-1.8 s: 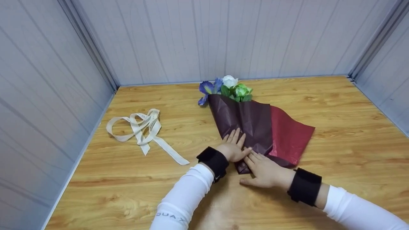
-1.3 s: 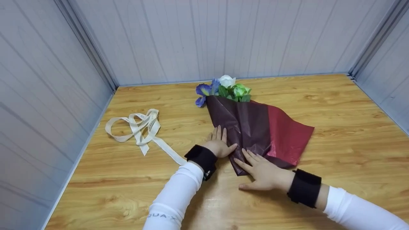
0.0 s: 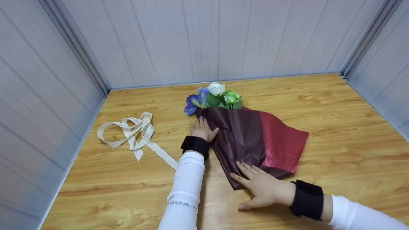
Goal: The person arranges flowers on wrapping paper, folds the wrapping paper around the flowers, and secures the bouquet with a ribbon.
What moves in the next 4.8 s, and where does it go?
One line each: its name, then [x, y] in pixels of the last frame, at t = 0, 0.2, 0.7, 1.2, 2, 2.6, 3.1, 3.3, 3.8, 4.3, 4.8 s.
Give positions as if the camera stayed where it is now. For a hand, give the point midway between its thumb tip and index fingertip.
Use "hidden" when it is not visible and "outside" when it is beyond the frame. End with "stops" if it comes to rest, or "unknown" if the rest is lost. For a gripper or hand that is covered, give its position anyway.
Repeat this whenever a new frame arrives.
flower bouquet in maroon wrapping paper: [238, 135] [236, 137] [237, 143] [237, 141] [236, 129] [237, 128] [236, 125] stops
left hand: [209, 122] [206, 121] [197, 121] [210, 126] [231, 139] [227, 125] [230, 133] [230, 140] [235, 153] [236, 158] [237, 158]
right hand: [231, 189] [232, 193] [234, 203] [232, 192] [227, 179] [227, 192] [227, 183] [229, 169] [241, 161] [244, 165] [267, 145]

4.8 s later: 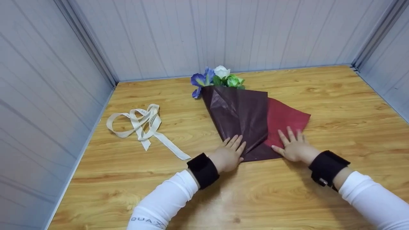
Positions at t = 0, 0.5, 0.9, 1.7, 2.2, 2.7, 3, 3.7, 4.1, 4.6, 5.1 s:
flower bouquet in maroon wrapping paper: [242, 114] [243, 114] [242, 114] [233, 112] [228, 111] [224, 111] [223, 111] [219, 113] [219, 112] [219, 113] [223, 115]
left hand: [243, 150] [243, 151] [241, 153] [242, 161] [244, 170] [244, 169] [245, 170] [248, 161] [247, 167] [244, 170] [247, 175]
right hand: [272, 137] [298, 122] [290, 124] [258, 113] [242, 108] [224, 117] [218, 124] [210, 128] [217, 126] [232, 149] [234, 145]

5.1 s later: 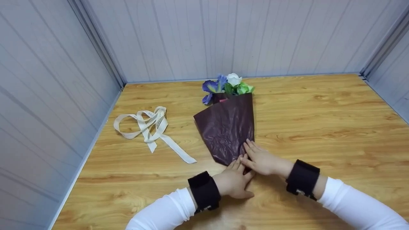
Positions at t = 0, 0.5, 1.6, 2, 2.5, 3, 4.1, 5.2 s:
left hand: [253, 182] [254, 180] [257, 176] [256, 174] [257, 174] [257, 174] [257, 176] [257, 177]
right hand: [241, 151] [240, 139] [241, 140] [236, 129] [236, 118] [237, 112] [233, 136] [222, 115]

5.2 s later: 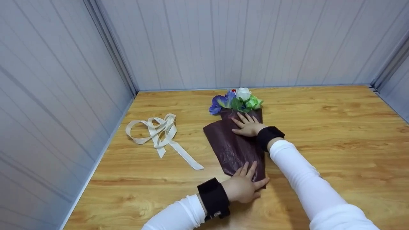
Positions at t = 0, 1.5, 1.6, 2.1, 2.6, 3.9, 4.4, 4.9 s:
flower bouquet in maroon wrapping paper: [238, 134] [239, 131] [239, 132] [239, 133] [240, 132] [259, 126] [270, 120] [278, 118]
left hand: [264, 186] [252, 193] unknown
right hand: [230, 123] [250, 174] [251, 176] [251, 177] [250, 178] [262, 169] [272, 162] [281, 157]

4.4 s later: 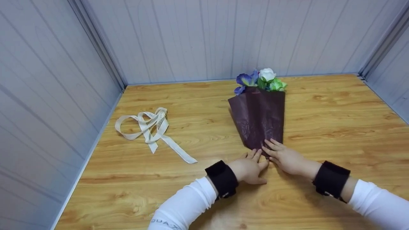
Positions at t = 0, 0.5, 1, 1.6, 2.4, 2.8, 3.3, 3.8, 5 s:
flower bouquet in maroon wrapping paper: [261, 112] [269, 109] [277, 103] [277, 101] stops
right hand: [264, 152] [273, 147] [280, 140] [282, 133] [280, 128] [271, 133] [266, 137] [265, 140] [234, 156]

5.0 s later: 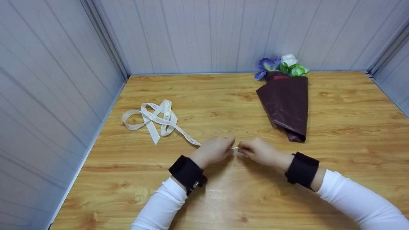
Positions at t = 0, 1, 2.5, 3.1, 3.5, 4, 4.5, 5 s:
cream ribbon: [161, 123] [171, 127] [204, 141] [207, 147] [211, 146] [222, 136] [229, 133] [233, 130]
left hand: [230, 146] [223, 147] [193, 139] [184, 144] [193, 143] [193, 138] [184, 137] [193, 133]
right hand: [237, 150] [258, 145] [296, 134] [281, 151] [281, 149] [289, 136] [295, 131] [301, 130]

